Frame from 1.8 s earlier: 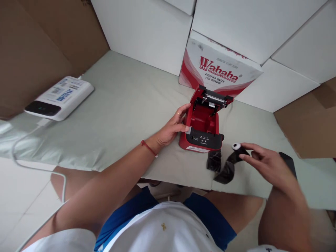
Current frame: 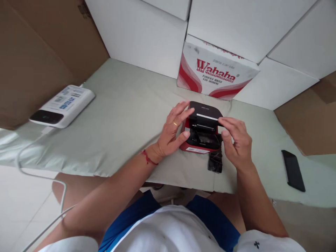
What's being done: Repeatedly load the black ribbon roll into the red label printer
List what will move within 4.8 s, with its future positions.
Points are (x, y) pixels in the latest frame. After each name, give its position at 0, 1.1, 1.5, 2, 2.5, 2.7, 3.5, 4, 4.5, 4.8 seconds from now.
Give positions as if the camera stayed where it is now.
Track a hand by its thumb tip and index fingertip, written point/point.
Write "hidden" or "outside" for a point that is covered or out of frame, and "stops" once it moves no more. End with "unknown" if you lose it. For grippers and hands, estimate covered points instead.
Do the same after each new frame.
black ribbon roll: (204, 138) (198, 132) (195, 129) (220, 145) (240, 139) (232, 146) (225, 162) stops
black ribbon roll: (215, 160) (215, 160) (215, 160) (215, 160) (215, 160) (215, 160) (231, 141) (206, 123) (202, 126) (200, 129)
left hand: (189, 134)/(195, 111) (188, 130)/(185, 101) (188, 131)/(186, 113) (169, 124)/(169, 123) (173, 131)/(176, 131) (173, 130)/(176, 129) (175, 129)/(178, 129) (178, 135)/(185, 125) (198, 149)/(206, 145) (199, 154)/(210, 152)
right hand: (224, 132)/(215, 121) (213, 138)/(211, 131) (215, 139)/(208, 136) (318, 110)/(311, 101) (266, 165)/(259, 159) (250, 180)/(240, 172) (231, 143)/(231, 138) (207, 125)/(203, 121) (200, 123)/(195, 120) (218, 96)/(214, 88)

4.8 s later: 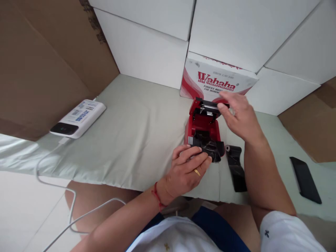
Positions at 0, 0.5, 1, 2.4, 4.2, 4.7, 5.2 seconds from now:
black ribbon roll: (203, 137) (206, 151) (207, 141) (203, 149) (226, 137) stops
left hand: (203, 162)/(213, 160) (199, 162)/(210, 153) (184, 140)/(193, 133) (192, 140)/(188, 113) unknown
right hand: (219, 106)/(215, 97) (213, 144)/(206, 136) (223, 146)/(214, 138) (218, 146)/(211, 145) unknown

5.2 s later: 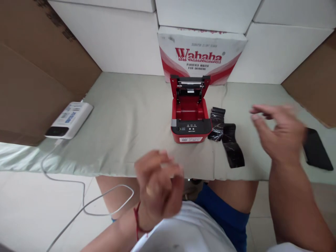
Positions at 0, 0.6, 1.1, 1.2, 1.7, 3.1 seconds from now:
black ribbon roll: (229, 132) (242, 146) (192, 113) (190, 112) (189, 115) hidden
left hand: (172, 170)/(169, 174) (177, 100)/(177, 99) (173, 99)/(178, 102) (173, 100)/(178, 102) (163, 99)/(168, 99) (180, 121)/(176, 96)
right hand: (249, 117)/(250, 108) (244, 145)/(232, 137) (194, 110)/(189, 110) (193, 109)/(189, 109) (187, 113)/(187, 116) (207, 128)/(199, 121)

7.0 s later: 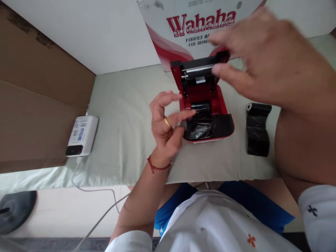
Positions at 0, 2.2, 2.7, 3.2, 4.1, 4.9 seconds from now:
black ribbon roll: (258, 113) (258, 113) (258, 113) (258, 113) (253, 121) (202, 109)
black ribbon roll: (201, 112) (210, 96) (228, 103) (242, 108) (235, 136) (235, 136)
left hand: (190, 126)/(193, 111) (186, 122)/(176, 86) (181, 117)/(179, 119) (179, 119)/(180, 119) (180, 118)/(180, 118) (180, 115)/(181, 115)
right hand: (215, 73)/(207, 55) (219, 89)/(215, 94) unknown

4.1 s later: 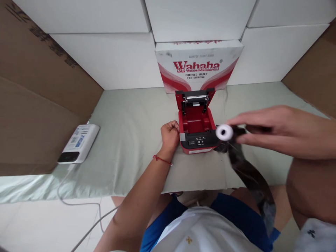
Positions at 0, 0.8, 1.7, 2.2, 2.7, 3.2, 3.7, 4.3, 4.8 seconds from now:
black ribbon roll: (231, 134) (196, 124) hidden hidden hidden (198, 123) (197, 126) (251, 144) (238, 151)
black ribbon roll: (222, 147) (222, 147) (222, 147) (222, 147) (222, 147) (222, 147) (222, 147) (222, 147) (224, 131)
left hand: (178, 131)/(177, 131) (177, 129)/(179, 129) (169, 131)/(188, 132) (185, 135)/(178, 115) (182, 133)/(171, 108) (184, 136)/(178, 113) (184, 135)/(179, 113) (182, 132)/(179, 111) (181, 133)/(179, 111)
right hand: (239, 136)/(223, 131) (192, 121)/(190, 123) (217, 133)/(206, 126) (206, 157)/(201, 133) (204, 152)/(200, 142) (216, 133)/(207, 132) (185, 121)/(190, 122) (249, 138)/(250, 139) (227, 133)/(223, 126)

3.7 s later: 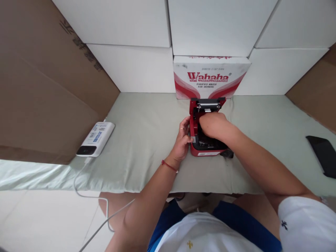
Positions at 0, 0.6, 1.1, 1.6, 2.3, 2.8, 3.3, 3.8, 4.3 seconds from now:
black ribbon roll: (206, 131) (258, 150) (246, 155) stops
black ribbon roll: (228, 153) (228, 153) (231, 137) (229, 139) (206, 132) (208, 127) (207, 125) (207, 118) (203, 121)
left hand: (194, 138)/(190, 118) (192, 135)/(190, 116) (191, 136)/(190, 116) (192, 137)/(192, 114) (192, 135)/(192, 114) (202, 137)/(204, 127) (203, 143)/(209, 139) (198, 147)/(209, 145) (202, 150)/(213, 147)
right hand: (194, 126)/(199, 127) (255, 146)/(255, 146) (233, 140)/(229, 133) (247, 138)/(234, 134) (209, 131)/(206, 130) (210, 123)/(205, 124) (207, 129)/(203, 125) (209, 122)/(210, 123) (208, 122)/(206, 122)

